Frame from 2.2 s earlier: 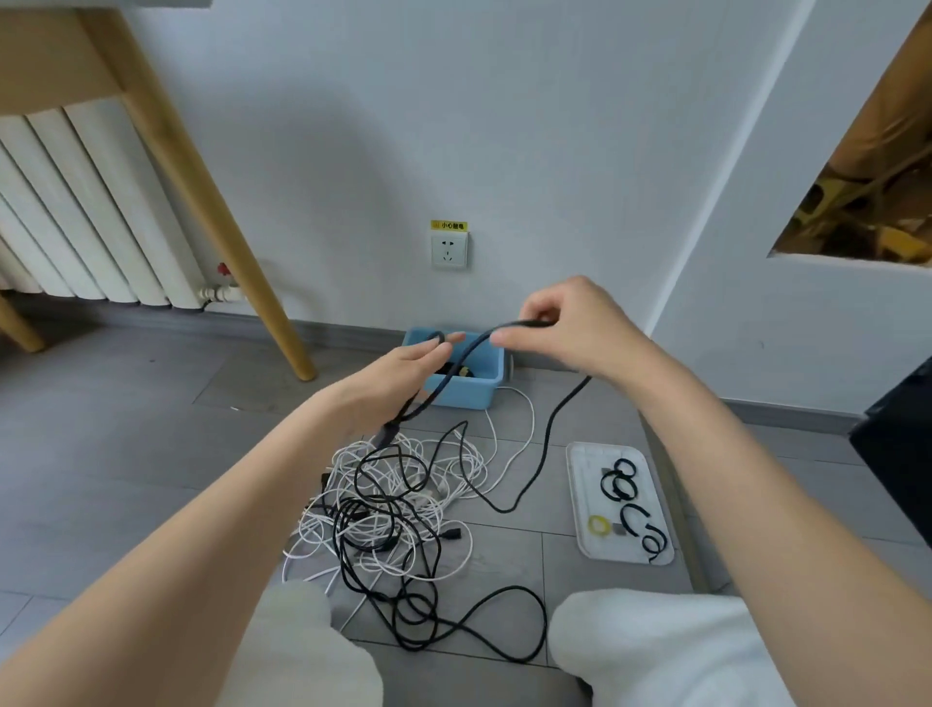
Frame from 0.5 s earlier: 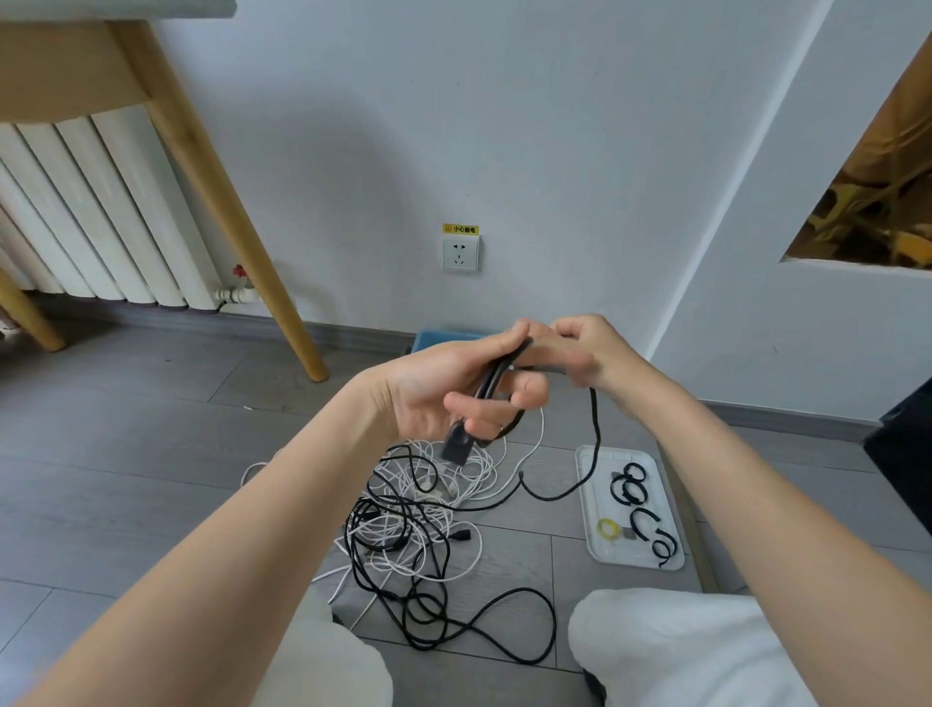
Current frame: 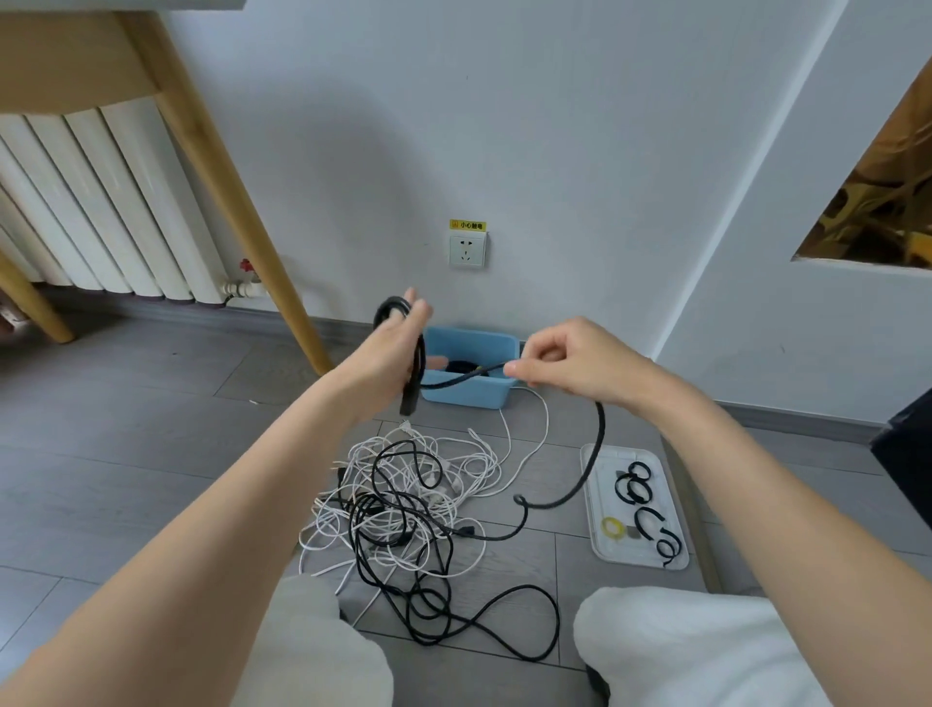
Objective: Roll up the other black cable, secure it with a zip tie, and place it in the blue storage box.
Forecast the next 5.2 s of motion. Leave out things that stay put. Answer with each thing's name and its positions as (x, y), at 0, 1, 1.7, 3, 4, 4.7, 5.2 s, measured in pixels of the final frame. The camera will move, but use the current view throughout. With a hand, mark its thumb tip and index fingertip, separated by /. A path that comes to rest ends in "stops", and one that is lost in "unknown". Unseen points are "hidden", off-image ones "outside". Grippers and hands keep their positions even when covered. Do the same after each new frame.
black cable with chunky connector: (414, 357) (510, 342) (464, 353) (476, 300) (505, 380) (418, 299) (480, 379)
left hand: (432, 302)/(420, 292) (514, 271)/(543, 271) (471, 298)/(457, 275) (490, 217)/(569, 231) (544, 305)/(599, 385) (403, 256)/(408, 257) (518, 326)/(524, 371)
right hand: (498, 367)/(527, 386) (501, 385)/(519, 410) (483, 367)/(553, 384) (520, 330)/(524, 364) (584, 261)/(608, 309) (486, 408)/(502, 465) (529, 314)/(567, 352)

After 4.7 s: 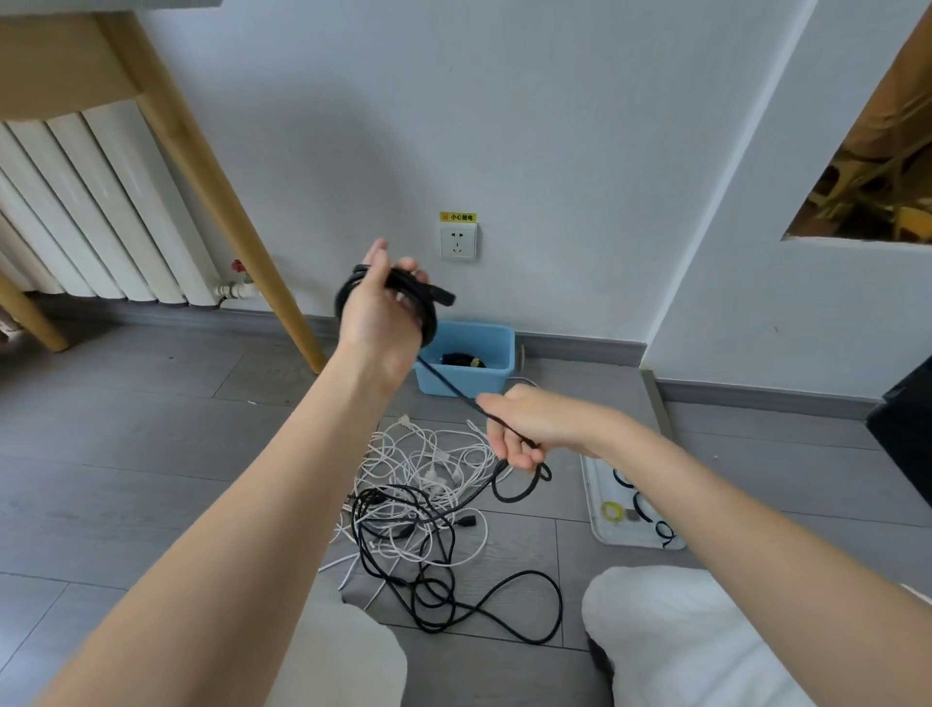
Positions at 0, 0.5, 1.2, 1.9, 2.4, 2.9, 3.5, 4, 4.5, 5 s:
black cable with chunky connector: (408, 292) (472, 368) (449, 279) (468, 338) (504, 373) (473, 297) (456, 343) (493, 305) (448, 375) (515, 347)
left hand: (391, 249)/(396, 250) (508, 315)/(515, 358) (416, 203)/(478, 193) (475, 273)/(478, 296) (536, 371)/(577, 370) (486, 241)/(480, 213) (509, 326)/(490, 339) (522, 226)/(551, 198) (509, 340)/(503, 348) (550, 296)/(611, 262)
right hand: (479, 397)/(497, 452) (518, 302)/(557, 338) (490, 312)/(499, 372) (477, 378)/(535, 379) (521, 303)/(568, 326) (472, 376)/(505, 393) (532, 307)/(565, 315) (478, 416)/(505, 415) (520, 311)/(577, 321) (514, 342)/(503, 345)

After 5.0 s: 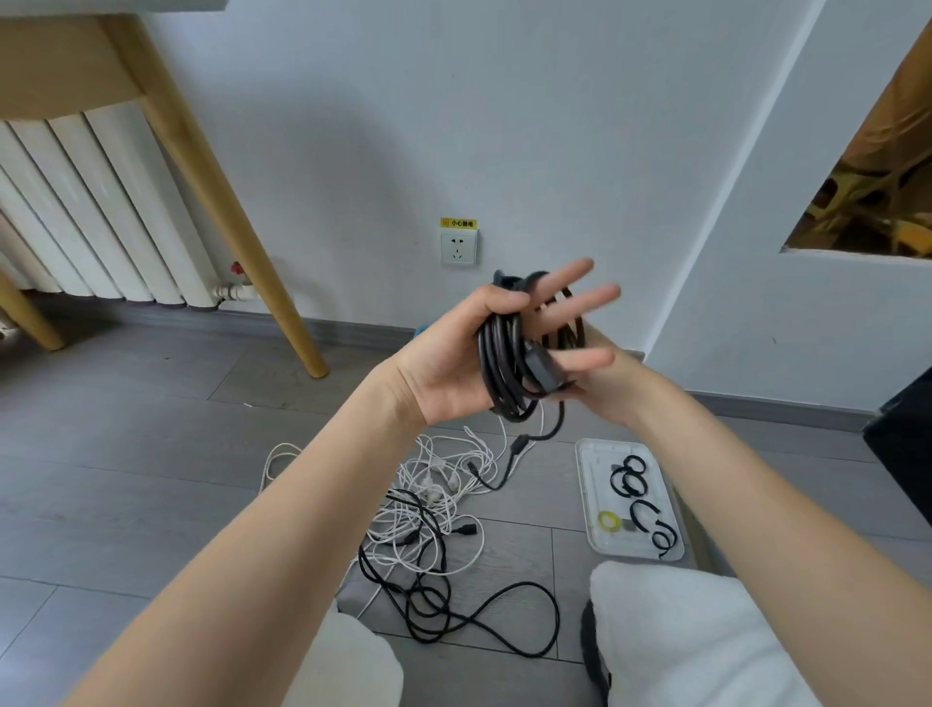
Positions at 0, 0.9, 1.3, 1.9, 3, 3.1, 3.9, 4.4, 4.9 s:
black cable with chunky connector: (513, 357) (508, 307) (492, 313) (399, 294) (477, 321) (455, 309) (520, 395) (527, 380) (544, 442)
left hand: (548, 307)/(610, 273) (562, 283)/(527, 324) (480, 241)/(500, 266) (406, 241)/(425, 274) (484, 274)/(485, 281) (448, 267)/(449, 261) (543, 326)/(545, 375) (541, 336)/(545, 336) (551, 410)/(547, 415)
right hand: (511, 351)/(501, 354) (526, 333)/(523, 341) (517, 279)/(494, 325) (452, 361)/(499, 390) (533, 306)/(533, 362) (511, 338)/(516, 392) (511, 324)/(516, 324) (535, 295)/(538, 330) (554, 400)/(549, 420)

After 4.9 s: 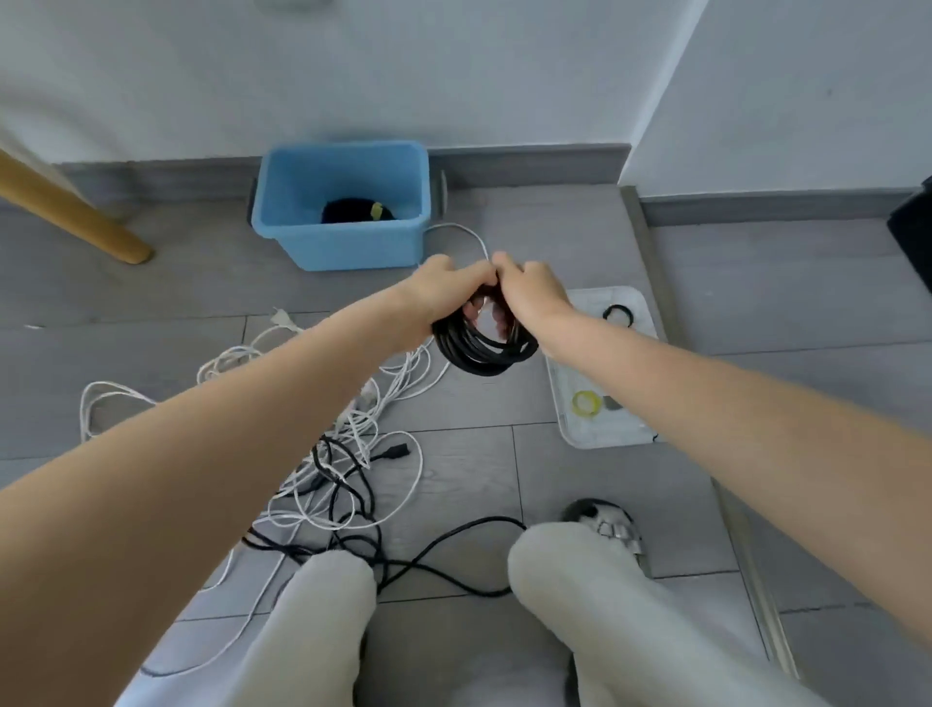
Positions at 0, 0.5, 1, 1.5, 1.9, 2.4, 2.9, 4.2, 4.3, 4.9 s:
black cable with chunky connector: (484, 338) (480, 396) (475, 400) (467, 426) (456, 421) (457, 440) (451, 454) (453, 444) (455, 438) (463, 429)
yellow cable tie: (585, 402) (545, 390) (500, 375) (473, 350) (473, 404) (470, 409) (474, 412) (473, 398) (472, 389) (468, 382)
left hand: (491, 281)/(484, 293) (481, 367)/(480, 375) (486, 376)/(487, 359) (467, 377)/(471, 394) (454, 373)/(463, 389) (473, 393)/(462, 410) (472, 407)/(467, 434) (471, 395)/(471, 419) (469, 391)/(470, 413) (463, 394)/(477, 406)
right hand: (495, 260)/(489, 298) (574, 418)/(589, 413) (498, 368)/(499, 368) (490, 363)/(476, 359) (463, 409)/(461, 413) (454, 422)/(477, 395) (458, 424)/(479, 407) (462, 403)/(468, 398) (460, 396)/(465, 390) (451, 385)/(458, 381)

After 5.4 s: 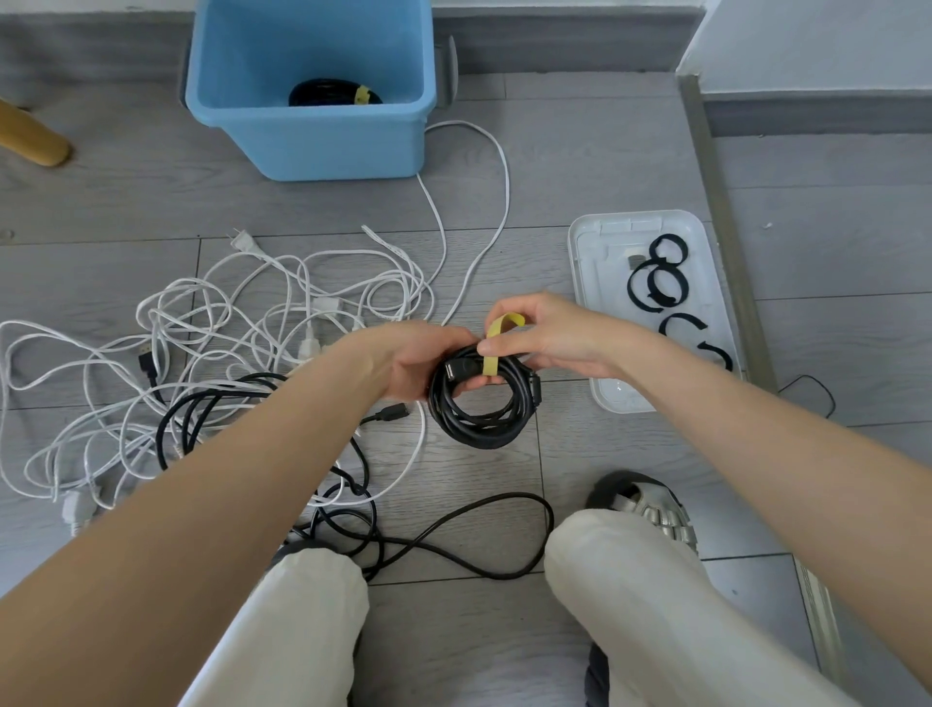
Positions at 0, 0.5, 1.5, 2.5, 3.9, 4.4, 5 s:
black cable with chunky connector: (484, 398) (496, 376) (497, 355) (484, 365) (508, 357) (518, 351) (482, 334)
yellow cable tie: (495, 340) (517, 319) (512, 299) (489, 304) (520, 309) (530, 302) (486, 290)
left hand: (488, 347)/(502, 361) (497, 327)/(500, 329) (483, 304)/(504, 310) (490, 310)/(489, 317) (515, 329)/(510, 301) (525, 321)/(516, 294) (486, 306)/(472, 282)
right hand: (477, 351)/(483, 343) (499, 328)/(504, 317) (492, 306)/(507, 297) (466, 316)/(484, 308) (503, 289)/(501, 303) (506, 307)/(512, 312) (483, 291)/(485, 282)

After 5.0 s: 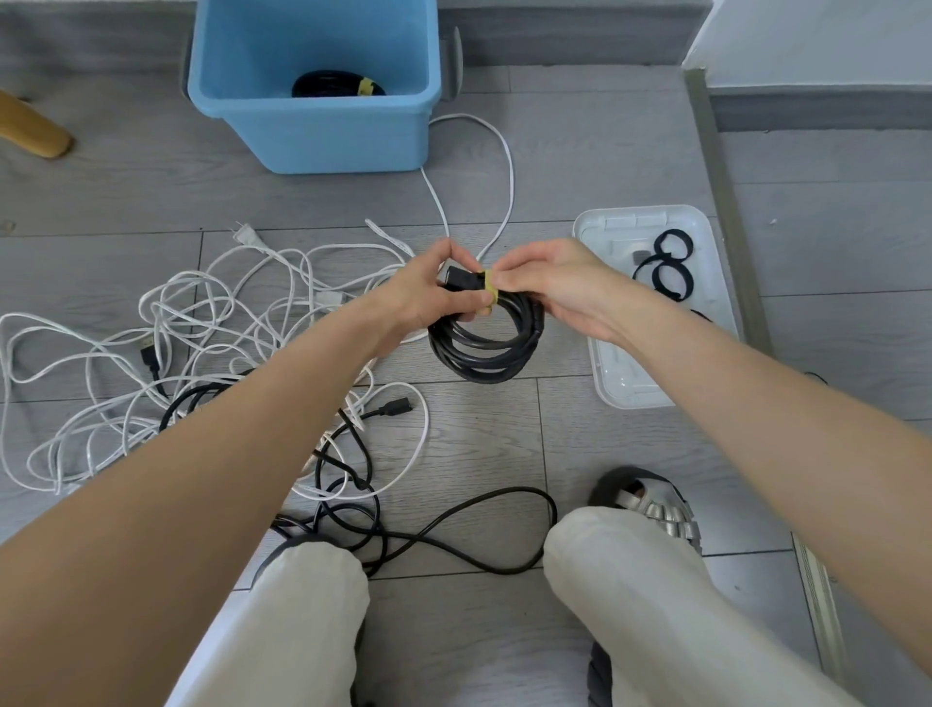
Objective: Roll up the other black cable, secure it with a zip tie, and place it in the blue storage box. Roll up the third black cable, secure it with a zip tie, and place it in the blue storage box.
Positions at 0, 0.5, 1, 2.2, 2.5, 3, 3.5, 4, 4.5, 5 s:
black cable with chunky connector: (486, 329) (479, 316) (418, 264) (334, 54) stops
yellow cable tie: (491, 284) (482, 269) (412, 215) (355, 70) (355, 70) hidden hidden hidden hidden hidden
long black cable: (360, 516) (360, 516) (360, 516) (360, 516) (360, 516) (360, 516) (360, 516) (237, 463) hidden hidden
white power cable: hidden hidden hidden (328, 334) (324, 283) hidden (230, 330) (240, 403) stops
left hand: (491, 301)/(477, 276) (481, 293)/(477, 262) (414, 236)/(411, 215) (326, 318)/(345, 318) (329, 304)/(339, 335) (59, 60)/(100, 118) (220, 299)/(247, 292) (211, 181)/(253, 205) unknown
right hand: (488, 286)/(490, 276) (474, 270)/(478, 258) (430, 257)/(432, 208) (305, 423)/(335, 413) (363, 267)/(363, 270) outside (350, 324)/(367, 343) (206, 168)/(200, 185) unknown

